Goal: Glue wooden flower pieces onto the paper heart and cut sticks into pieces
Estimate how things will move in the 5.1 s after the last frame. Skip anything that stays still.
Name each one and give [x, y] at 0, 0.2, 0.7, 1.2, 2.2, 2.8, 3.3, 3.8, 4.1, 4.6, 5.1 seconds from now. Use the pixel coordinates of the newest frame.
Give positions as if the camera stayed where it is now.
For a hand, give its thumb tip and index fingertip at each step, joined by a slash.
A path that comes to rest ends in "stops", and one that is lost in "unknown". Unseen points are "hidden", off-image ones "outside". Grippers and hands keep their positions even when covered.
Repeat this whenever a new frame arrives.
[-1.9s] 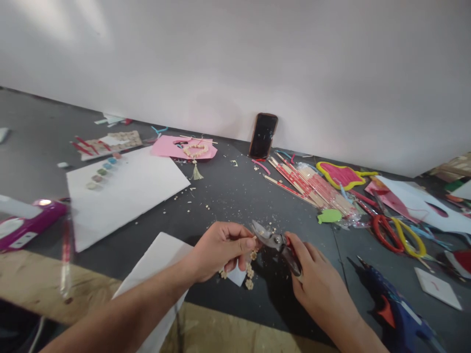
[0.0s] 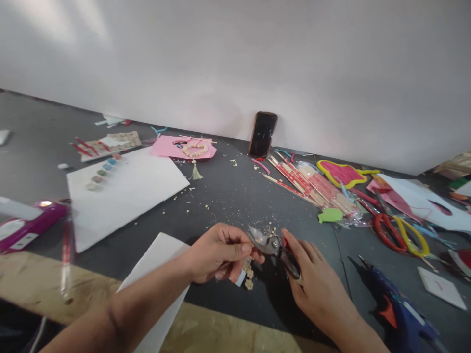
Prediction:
left hand: [256, 244]/[259, 259] [255, 239]/[256, 253] [255, 243]/[250, 255] [258, 241]/[256, 256] [258, 242]/[251, 247] [256, 242]/[253, 255] [255, 234]/[251, 250] [257, 241]/[251, 250] [255, 241]/[249, 252] [255, 240]/[249, 251] [258, 246]/[252, 258]
right hand: [295, 267]/[282, 230] [294, 268]/[282, 236] [299, 266]/[284, 229] [299, 270]/[282, 230] [298, 264]/[286, 230] [295, 269]/[282, 231] [297, 270]/[282, 238] [296, 268]/[283, 233] [297, 267]/[285, 229] [297, 265]/[287, 258] [294, 268]/[278, 246]

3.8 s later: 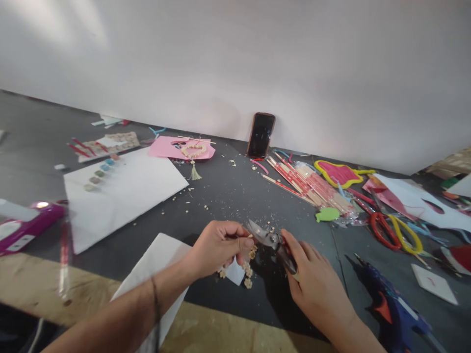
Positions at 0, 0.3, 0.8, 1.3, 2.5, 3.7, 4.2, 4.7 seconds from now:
pruning shears with red and cream handles: [277, 245] [278, 246] [277, 246] [277, 245] [277, 248] [290, 238] [309, 233] [305, 245]
short wooden stick: [249, 236] [250, 239] [250, 238] [255, 240] [253, 241] [252, 231] [251, 231] [247, 220]
left hand: [256, 240]/[250, 249] [255, 240]/[249, 251] [254, 239]/[248, 250] [257, 245]/[251, 256] [259, 240]/[257, 254] [256, 231]/[255, 244] [257, 231]/[257, 243] [249, 221]/[252, 230]
right hand: [295, 267]/[282, 232] [296, 265]/[283, 229] [295, 264]/[285, 257] [293, 266]/[277, 245] [282, 262]/[279, 233] [290, 248]/[291, 242] [327, 248]/[310, 242] [298, 260]/[292, 238]

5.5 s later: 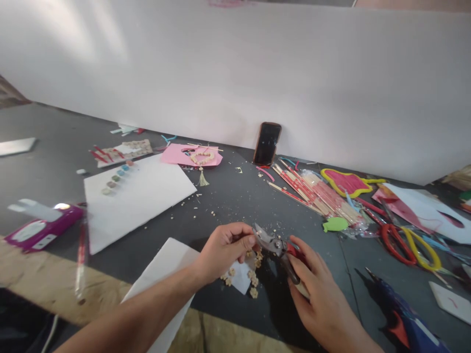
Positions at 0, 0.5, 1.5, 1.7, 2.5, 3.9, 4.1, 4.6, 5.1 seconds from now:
pruning shears with red and cream handles: [284, 251] [283, 252] [286, 257] [286, 257] [285, 259] [285, 257] [285, 258] [285, 261] [285, 256]
short wooden stick: [254, 233] [257, 239] [259, 245] [258, 246] [258, 246] [257, 248] [255, 248] [258, 251] [258, 247]
left hand: [259, 236]/[259, 245] [261, 241]/[260, 251] [265, 247]/[259, 251] [264, 246]/[256, 255] [265, 246]/[262, 258] [263, 251]/[257, 259] [263, 251]/[257, 260] [264, 253]/[263, 264] [266, 251]/[259, 253]
right hand: [297, 279]/[282, 258] [291, 276]/[280, 258] [297, 278]/[288, 244] [297, 276]/[289, 239] [293, 274]/[289, 252] [291, 271]/[290, 241] [290, 271]/[289, 239] [293, 276]/[287, 241] [294, 273]/[288, 241]

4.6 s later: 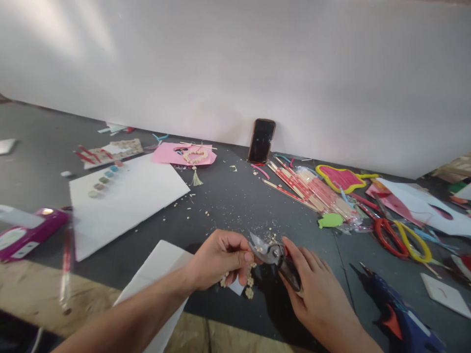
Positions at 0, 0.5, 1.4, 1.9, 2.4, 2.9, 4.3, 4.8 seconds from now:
left hand: [258, 253]/[257, 264] [260, 251]/[253, 253] [258, 249]/[251, 262] [258, 249]/[248, 261] [257, 250]/[248, 264] [255, 248]/[248, 265] [256, 250]/[251, 259] [256, 246]/[251, 259]
right hand: [288, 274]/[282, 239] [290, 270]/[283, 239] [290, 275]/[280, 246] [288, 272]/[282, 236] [287, 274]/[280, 240] [287, 277]/[279, 249] [288, 274]/[282, 243] [291, 274]/[283, 237]

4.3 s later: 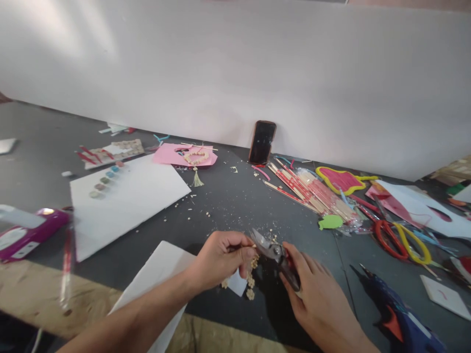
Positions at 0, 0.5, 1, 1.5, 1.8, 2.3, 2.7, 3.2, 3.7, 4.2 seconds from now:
pruning shears with red and cream handles: [281, 258] [281, 259] [282, 259] [282, 259] [275, 260] [283, 246] [284, 224] [294, 238] stops
short wooden stick: [252, 246] [251, 247] [251, 246] [250, 248] [251, 250] [241, 224] [241, 227] [244, 225] [228, 204] [223, 199]
left hand: [258, 251]/[253, 260] [258, 247]/[252, 260] [257, 246]/[251, 263] [258, 251]/[250, 262] [259, 253]/[251, 266] [250, 234]/[247, 233] [249, 240]/[247, 236] [247, 230]/[248, 237] [231, 202]/[235, 215] [221, 193]/[230, 209]
right hand: [289, 275]/[283, 245] [292, 275]/[284, 238] [295, 280]/[281, 246] [292, 276]/[283, 239] [291, 279]/[283, 239] [301, 279]/[308, 234] [297, 240]/[304, 224] [289, 222]/[290, 211] [224, 158]/[226, 153] [212, 149]/[214, 146]

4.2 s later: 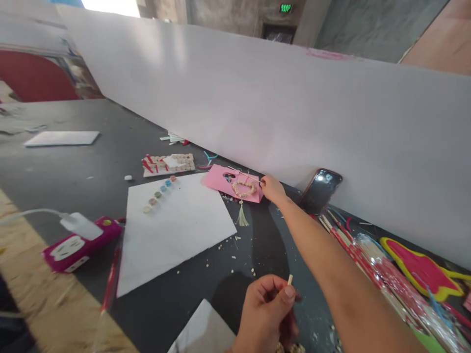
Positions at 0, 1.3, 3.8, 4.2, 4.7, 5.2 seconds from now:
short wooden stick: [290, 281] [307, 309] [322, 334] [324, 340] [322, 335] [324, 333]
tasseled heart ornament on a stick: [244, 187] [330, 214] hidden hidden outside outside
left hand: [296, 280]/[296, 298] [321, 322]/[312, 329] [331, 349]/outside outside [333, 351]/outside [335, 349]/outside
right hand: [258, 185]/[260, 181] [362, 209]/[354, 212] unknown

